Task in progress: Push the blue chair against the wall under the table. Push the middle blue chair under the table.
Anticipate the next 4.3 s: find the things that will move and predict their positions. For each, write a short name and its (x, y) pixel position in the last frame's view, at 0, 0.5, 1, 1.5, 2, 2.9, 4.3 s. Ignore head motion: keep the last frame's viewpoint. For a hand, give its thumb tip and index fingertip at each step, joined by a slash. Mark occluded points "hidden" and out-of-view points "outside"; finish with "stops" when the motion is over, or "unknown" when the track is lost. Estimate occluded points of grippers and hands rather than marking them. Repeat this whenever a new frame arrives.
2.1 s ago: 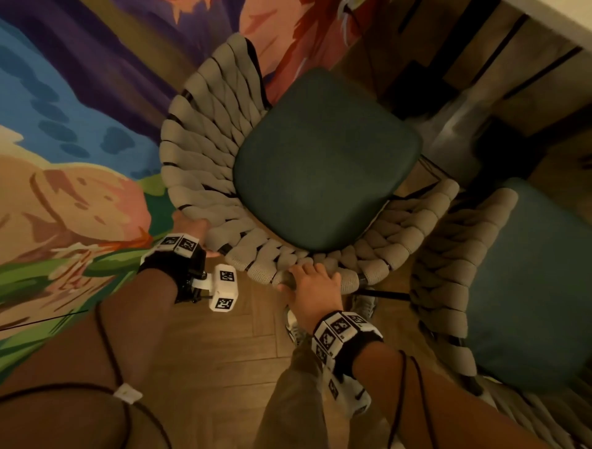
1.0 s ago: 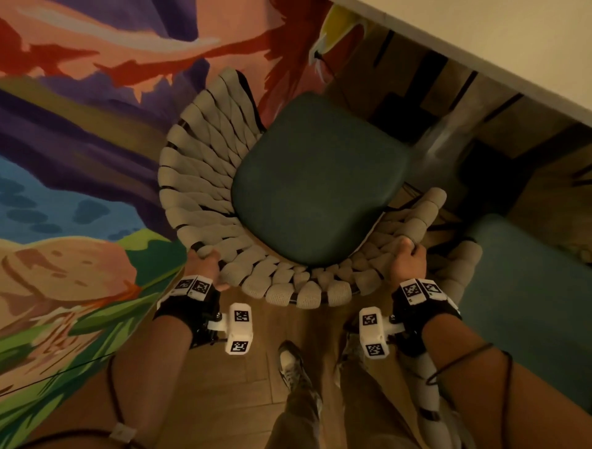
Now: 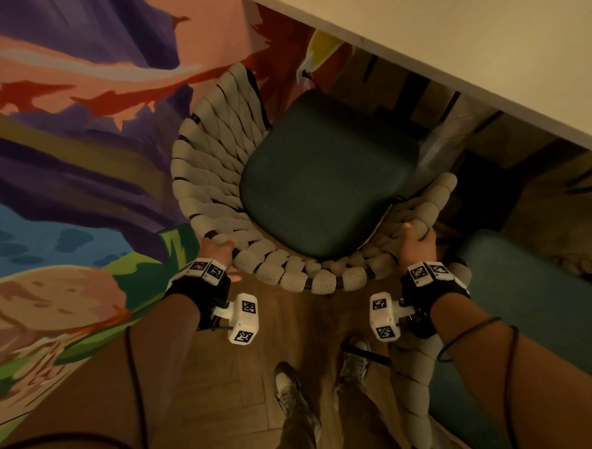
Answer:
blue-cushioned woven chair: (518, 329) (518, 329) (518, 329) (518, 329) (518, 329) (518, 329) (480, 316)
left hand: (234, 244)/(220, 235) (234, 245)/(223, 235) (237, 246)/(224, 238) (237, 247)/(224, 240) (237, 248)/(221, 240) (403, 444)/(401, 440) (465, 413)/(449, 390)
right hand: (412, 222)/(429, 224) (411, 231)/(422, 232) (415, 229)/(423, 230) (416, 229)/(428, 229) (417, 229)/(431, 231) outside outside

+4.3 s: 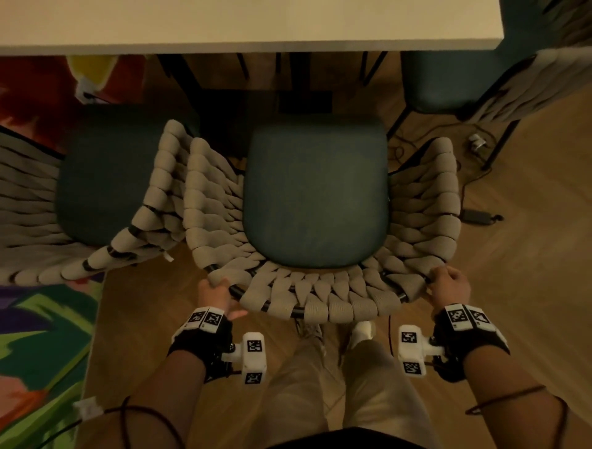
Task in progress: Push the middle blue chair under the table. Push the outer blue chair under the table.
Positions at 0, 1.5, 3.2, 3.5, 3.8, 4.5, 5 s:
blue-cushioned woven chair: (319, 213) (323, 199) outside stops
left hand: (230, 282)/(223, 274) (235, 255)/(222, 250) unknown
right hand: (435, 269)/(434, 264) (433, 247)/(436, 251) unknown

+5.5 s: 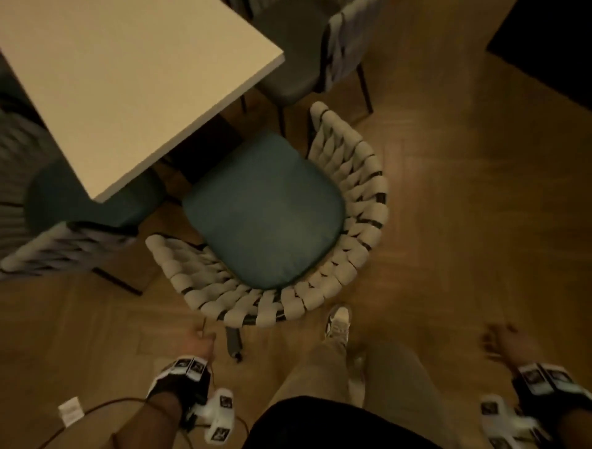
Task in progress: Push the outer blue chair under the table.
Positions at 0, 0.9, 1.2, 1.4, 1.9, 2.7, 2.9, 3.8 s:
blue-cushioned woven chair: (276, 222) (283, 227) (280, 224) (281, 224) (281, 225) stops

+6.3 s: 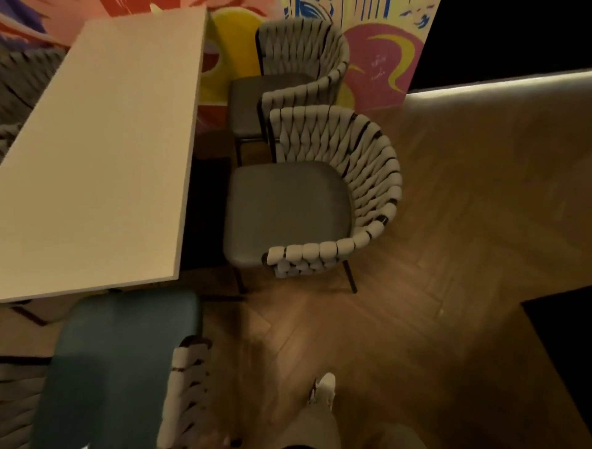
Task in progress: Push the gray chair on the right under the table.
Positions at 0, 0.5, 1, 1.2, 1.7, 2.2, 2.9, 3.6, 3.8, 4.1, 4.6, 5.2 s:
gray-cushioned woven chair: (307, 206) (307, 206) (307, 206) (307, 206) (307, 206) (303, 206) (279, 203) (281, 204) (280, 207) (280, 207) (278, 210) (280, 213)

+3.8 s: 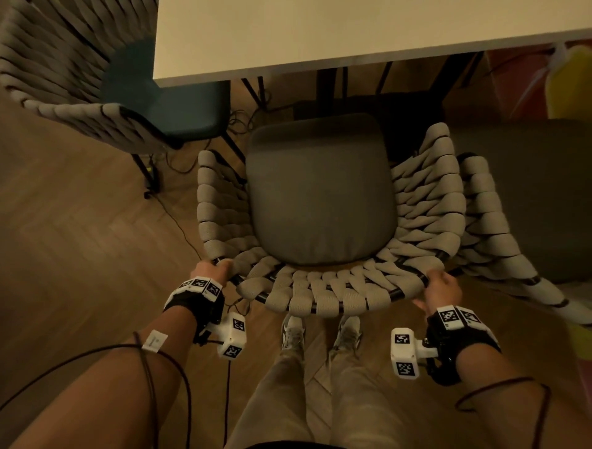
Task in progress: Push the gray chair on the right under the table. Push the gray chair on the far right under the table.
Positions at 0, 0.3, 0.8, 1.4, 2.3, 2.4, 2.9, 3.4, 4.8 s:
gray-cushioned woven chair: (326, 209) (326, 209) (326, 209) (322, 210) (278, 187) stops
gray-cushioned woven chair: (535, 206) (535, 206) (535, 206) (535, 206) (535, 206) (535, 206) (561, 222) (556, 223) (557, 195)
left hand: (232, 260)/(226, 271) (230, 261)/(227, 268) (229, 260)/(227, 265) (220, 258)/(213, 263) (459, 247)/(468, 253) (482, 247)/(487, 251) (509, 214)/(476, 210) (508, 219)/(472, 203) (514, 186)/(482, 174)
right hand: (429, 271)/(435, 269) (430, 270)/(437, 269) (428, 271)/(435, 270) (440, 280)/(441, 283) outside outside outside outside outside

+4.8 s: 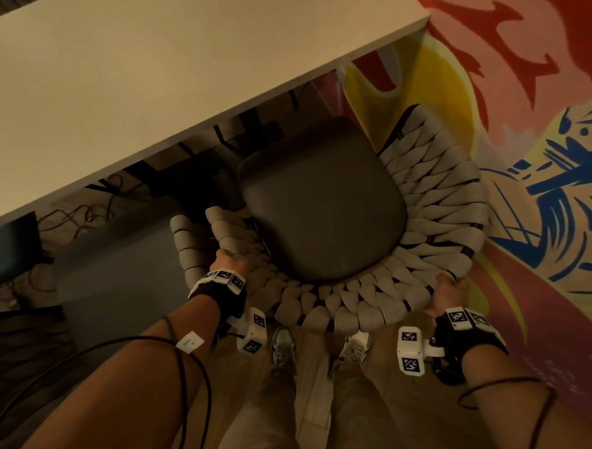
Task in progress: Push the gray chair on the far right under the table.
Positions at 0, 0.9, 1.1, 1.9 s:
right hand: (440, 275)/(448, 273) (447, 268)/(452, 269) stops

